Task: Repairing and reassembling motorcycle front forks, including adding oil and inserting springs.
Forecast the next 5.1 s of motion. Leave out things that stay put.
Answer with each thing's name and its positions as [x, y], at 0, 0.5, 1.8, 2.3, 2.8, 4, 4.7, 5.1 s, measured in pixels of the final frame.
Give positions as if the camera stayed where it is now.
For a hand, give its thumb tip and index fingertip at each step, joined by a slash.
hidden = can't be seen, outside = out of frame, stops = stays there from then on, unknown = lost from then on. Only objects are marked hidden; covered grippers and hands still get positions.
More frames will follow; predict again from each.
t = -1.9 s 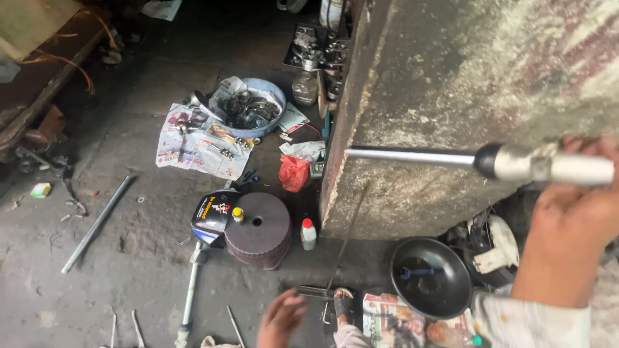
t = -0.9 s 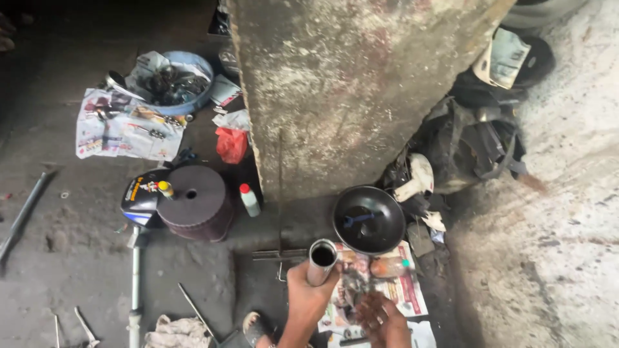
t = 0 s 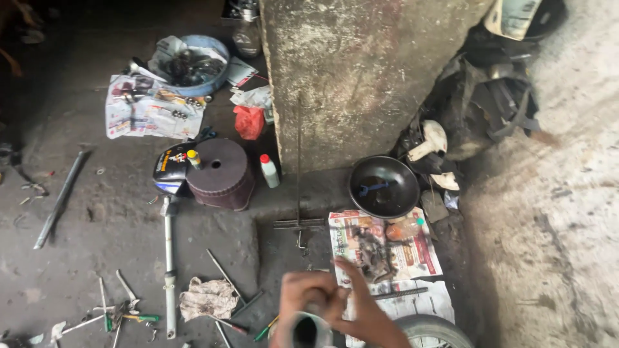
silver motorcycle fork leg: [309, 324] [254, 286] [335, 280] [294, 265] [305, 338] [287, 305] [303, 308] [300, 315]
grey stained rag: [372, 254] [372, 254] [372, 254] [372, 254] [372, 254] [331, 297] [311, 315] [316, 314]
left hand: [331, 294]/[327, 295] [248, 280]/[238, 289] [358, 274]/[347, 279] [309, 264]/[299, 266] [322, 345]/[310, 337] [298, 317]/[291, 300] [309, 323]/[300, 294] [309, 320]/[302, 298]
right hand: [332, 314]/[340, 267] [321, 308]/[331, 288] unknown

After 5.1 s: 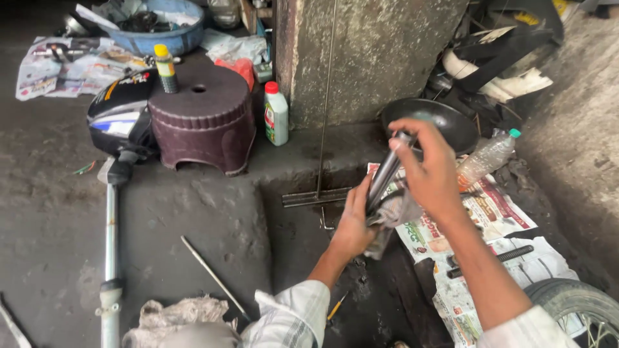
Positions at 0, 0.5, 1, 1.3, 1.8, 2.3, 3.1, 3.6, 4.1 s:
silver motorcycle fork leg: [379, 186] [391, 177] [377, 201] [372, 193] [375, 200] [357, 224] [366, 207] [345, 219] [364, 222]
grey stained rag: [389, 218] [349, 221] [359, 257] [318, 207] [353, 238] [382, 174] hidden hidden [296, 309]
left hand: [381, 227]/[365, 175] [393, 199]/[379, 162] [342, 258]/[348, 231] [316, 200]/[319, 183] [362, 241]/[354, 220] [402, 196]/[390, 160] [299, 270]/[302, 273] [380, 190]/[367, 194] [362, 238]/[358, 224]
right hand: [394, 146]/[396, 124] [403, 148]/[404, 127] [399, 153]/[400, 133] [397, 156]/[398, 136] [398, 164]/[394, 149] [407, 165]/[398, 151] [365, 181]/[375, 158] [364, 251]/[362, 251] [357, 201]/[366, 208]

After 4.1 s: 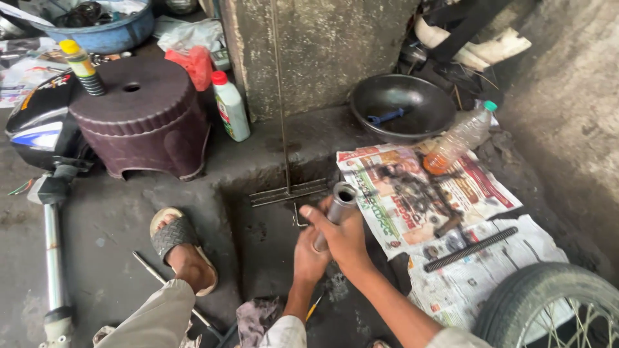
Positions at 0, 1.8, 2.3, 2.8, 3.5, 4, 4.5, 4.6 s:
silver motorcycle fork leg: [327, 227] hidden hidden [354, 241] [378, 285] [380, 305] outside outside
small fork oil bottle with yellow label: [84, 71] [101, 74] [112, 129] [181, 343] outside outside outside outside
yellow bottle cap: [70, 46] [87, 50] [86, 109] outside hidden hidden outside outside
left hand: [331, 242]/[325, 228] [110, 69]/[88, 40] [122, 135]/[100, 121] [206, 343]/[164, 280] outside outside outside outside

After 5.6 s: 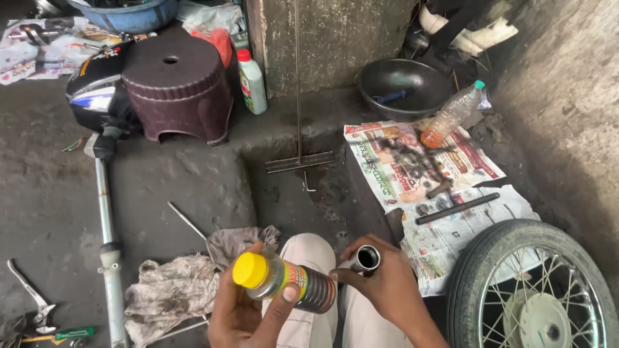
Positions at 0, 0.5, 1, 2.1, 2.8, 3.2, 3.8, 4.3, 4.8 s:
small fork oil bottle with yellow label: [289, 283] [355, 304] [407, 321] [361, 184] [355, 182] [357, 182] [364, 189] [364, 185] [361, 185]
yellow bottle cap: [251, 270] [345, 301] [424, 328] [372, 177] [366, 172] [370, 166] [371, 163] [370, 161] [390, 156]
right hand: [335, 275]/[348, 258] [407, 324]/[391, 306] [431, 322]/[418, 317] [362, 180]/[360, 161] [364, 170]/[361, 160] [357, 169]/[366, 162] [369, 169]/[367, 161] [367, 172]/[364, 156] [395, 171]/[388, 155]

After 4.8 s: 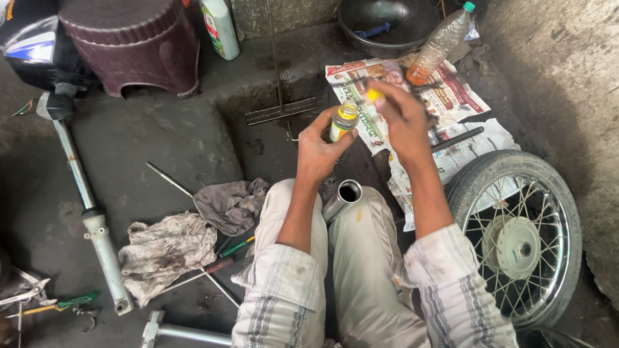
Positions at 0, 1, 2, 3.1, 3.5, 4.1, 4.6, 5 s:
silver motorcycle fork leg: [339, 199] [339, 199] [324, 113] [317, 104] [310, 104] stops
small fork oil bottle with yellow label: [342, 126] [327, 118] [285, 88] [281, 73] [282, 72] [277, 59] [277, 57] [277, 53]
yellow bottle cap: [373, 95] [420, 164] hidden [417, 164] stops
left hand: [354, 133]/[344, 109] [338, 125]/[327, 102] [295, 86]/[282, 62] [293, 69]/[278, 47] [294, 69]/[280, 46] [294, 68]/[278, 40] [291, 73]/[281, 37] [289, 69]/[284, 32]
right hand: [377, 108]/[370, 92] [415, 166]/[421, 163] [310, 105]/[324, 98] [311, 91]/[320, 79] [301, 97]/[311, 82] [297, 100]/[306, 80] [297, 98]/[309, 74] [298, 98]/[309, 75]

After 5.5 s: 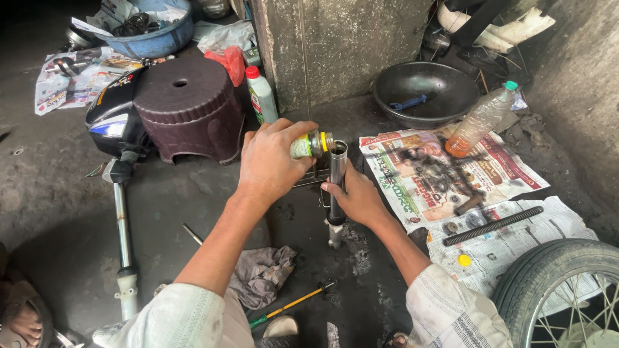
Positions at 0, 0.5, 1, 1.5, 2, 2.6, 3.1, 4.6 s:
small fork oil bottle with yellow label: [304, 146] [304, 143] [304, 136] [302, 134] [302, 135] [303, 134] [303, 136] [310, 135]
left hand: [311, 162]/[313, 127] [308, 159]/[313, 124] [309, 152]/[315, 117] [305, 149]/[313, 114] [304, 149]/[313, 116] [303, 147]/[313, 114] [304, 149]/[315, 117] [321, 143]/[309, 115]

